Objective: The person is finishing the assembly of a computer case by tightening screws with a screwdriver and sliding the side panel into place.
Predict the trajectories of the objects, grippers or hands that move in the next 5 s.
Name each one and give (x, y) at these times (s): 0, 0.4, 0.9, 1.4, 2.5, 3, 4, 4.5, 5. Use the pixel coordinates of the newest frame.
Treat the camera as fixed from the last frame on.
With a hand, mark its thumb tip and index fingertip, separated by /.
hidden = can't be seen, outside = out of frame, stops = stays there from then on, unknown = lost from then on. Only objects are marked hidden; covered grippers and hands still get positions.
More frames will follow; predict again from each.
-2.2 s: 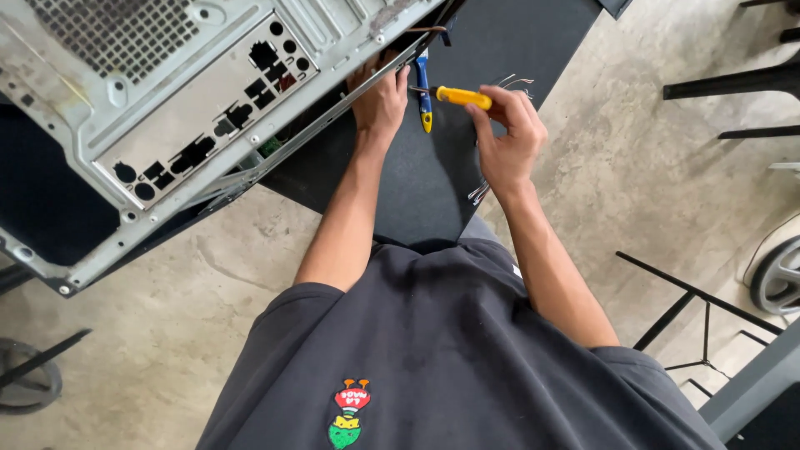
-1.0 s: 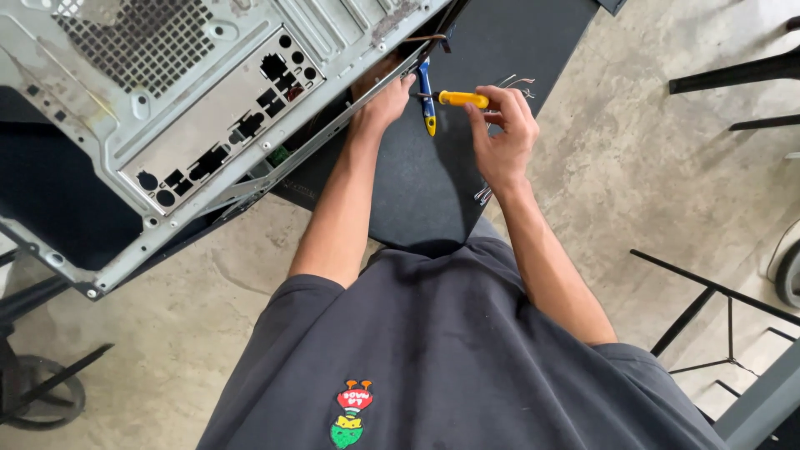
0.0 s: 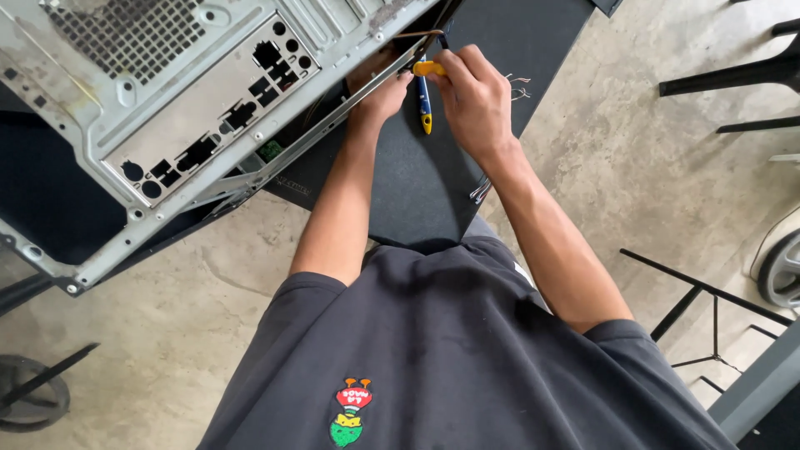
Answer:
yellow-handled screwdriver: (428, 69) (417, 66) (428, 63) (422, 72) (432, 84) (425, 80) (426, 82) (426, 80) (431, 88)
right hand: (434, 65)/(437, 59) (430, 62)/(415, 57) (438, 62)/(438, 57) (422, 70)/(451, 76) (419, 87)/(441, 71) (437, 87)/(428, 69) (437, 93)/(425, 69) (437, 85)/(426, 68) (441, 91)/(434, 84)

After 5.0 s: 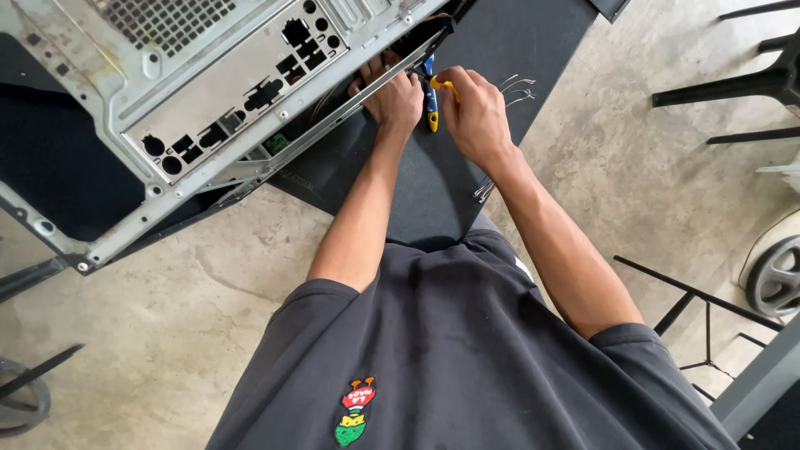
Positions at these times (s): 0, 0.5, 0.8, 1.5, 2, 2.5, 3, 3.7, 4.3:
yellow-handled screwdriver: (439, 84) (451, 89) (444, 82) (436, 79) (439, 87) (445, 95) (443, 99) (441, 112) (454, 112)
left hand: (412, 72)/(391, 59) (415, 68)/(394, 58) (415, 72)/(393, 51) (413, 71)/(395, 53) (414, 74)/(395, 45) (412, 72)/(393, 42) (410, 74)/(390, 44) (422, 78)/(397, 41) (411, 58)/(403, 52)
right hand: (448, 87)/(441, 80) (461, 94)/(455, 87) (452, 87)/(448, 81) (441, 81)/(442, 79) (439, 87)/(439, 77) (456, 96)/(454, 78) (445, 99)/(449, 90) (449, 114)/(449, 123) (465, 114)/(461, 122)

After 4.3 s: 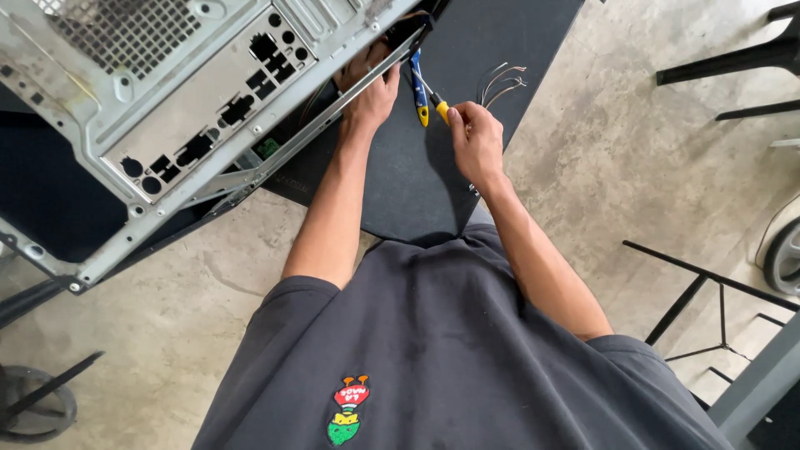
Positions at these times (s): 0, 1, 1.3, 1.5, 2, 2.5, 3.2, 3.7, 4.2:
yellow-handled screwdriver: (442, 109) (440, 113) (442, 118) (442, 124) (447, 124) (445, 124) (443, 123) (432, 109) (425, 96)
left hand: (397, 57)/(388, 51) (398, 61)/(388, 47) (403, 101)/(405, 101) (416, 113)/(414, 115) (395, 95)/(392, 88) (390, 94)/(386, 90) (405, 90)/(399, 89) (392, 87)/(399, 70) (380, 89)/(395, 63)
right hand: (453, 111)/(450, 119) (450, 114)/(445, 122) (457, 113)/(453, 130) (456, 121)/(452, 126) (455, 123)/(455, 121) (453, 124)/(453, 122) (449, 122)/(451, 123) (433, 115)/(439, 106) (424, 102)/(431, 96)

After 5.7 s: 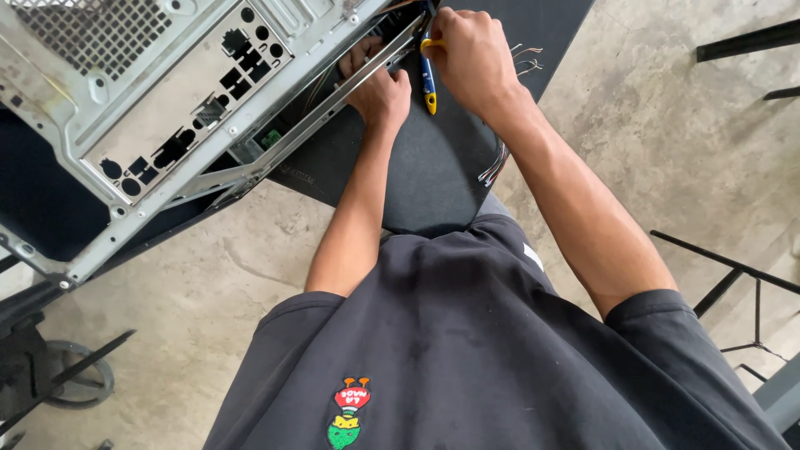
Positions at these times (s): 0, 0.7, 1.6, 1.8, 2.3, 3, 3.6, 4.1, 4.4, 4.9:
yellow-handled screwdriver: (429, 45) (444, 48) (430, 50) (427, 49) (415, 50) (411, 52) (400, 61) (398, 58) (402, 58) (409, 55)
left hand: (392, 74)/(386, 51) (402, 56)/(395, 53) (401, 58)/(398, 53) (399, 56)/(398, 53) (409, 53)/(402, 57) (402, 53)/(402, 52) (404, 53)/(402, 51) (404, 53)/(397, 54) (407, 58)/(393, 55) (406, 55)/(401, 55)
right hand: (433, 49)/(441, 37) (447, 49)/(457, 40) (435, 51)/(444, 44) (431, 51)/(441, 44) (417, 40)/(443, 47) (400, 58)/(424, 39) (412, 42)/(402, 37) (421, 64)/(409, 49) (414, 61)/(426, 61) (407, 58)/(434, 56)

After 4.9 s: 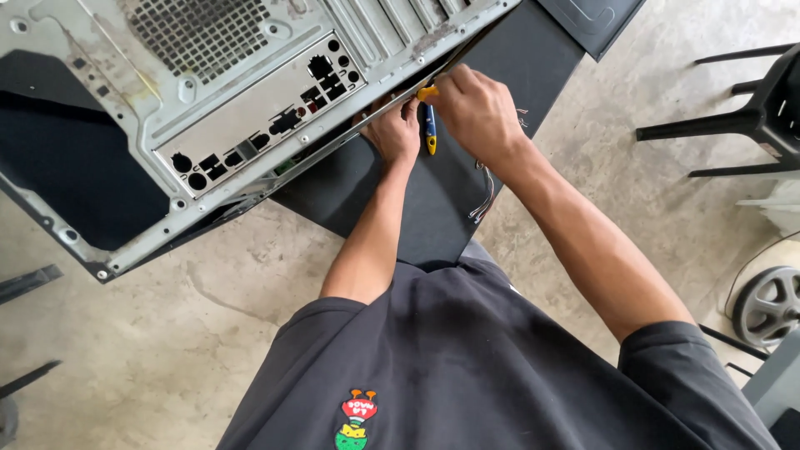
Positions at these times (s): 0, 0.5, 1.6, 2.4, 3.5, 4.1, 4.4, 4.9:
right hand: (425, 95)/(449, 96) (426, 93)/(445, 99) (443, 108)/(436, 106) (433, 83)/(459, 88) (439, 73)/(468, 83) (432, 70)/(467, 100) (436, 84)/(453, 78) (428, 82)/(458, 82)

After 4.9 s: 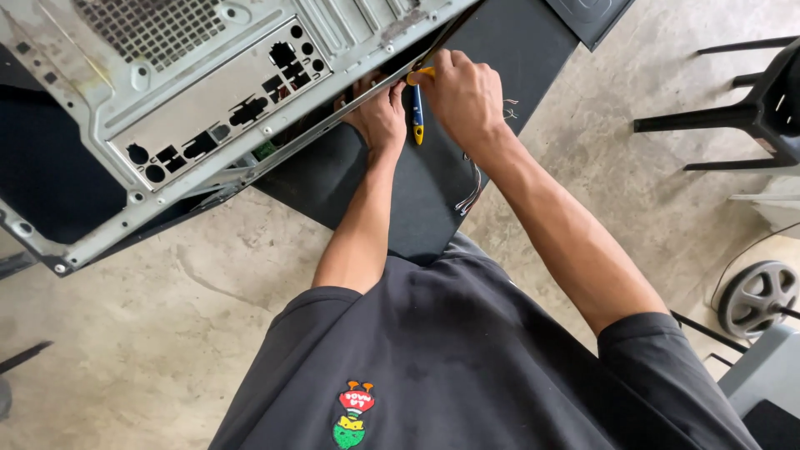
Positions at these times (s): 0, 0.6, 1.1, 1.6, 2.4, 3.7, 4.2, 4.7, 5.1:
yellow-handled screwdriver: (418, 76) (510, 61) (472, 66) (472, 66) (472, 66) (472, 66) (472, 66) hidden hidden
open metal computer case: (200, 100) (200, 100) (200, 100) (191, 97) (99, 280) (286, 164) (271, 123) (312, 105) (312, 105)
left hand: (400, 76)/(397, 80) (389, 92)/(397, 81) (436, 195)/(444, 172) (163, 190)/(182, 194) (60, 138)/(94, 126) unknown
right hand: (414, 74)/(446, 75) (525, 81)/(527, 81) (488, 42)/(487, 26) (424, 3)/outside (325, 372)/(372, 337) (219, 258)/(186, 258) (220, 214)/(201, 211) (205, 209)/(207, 209) (162, 239)/(169, 242)

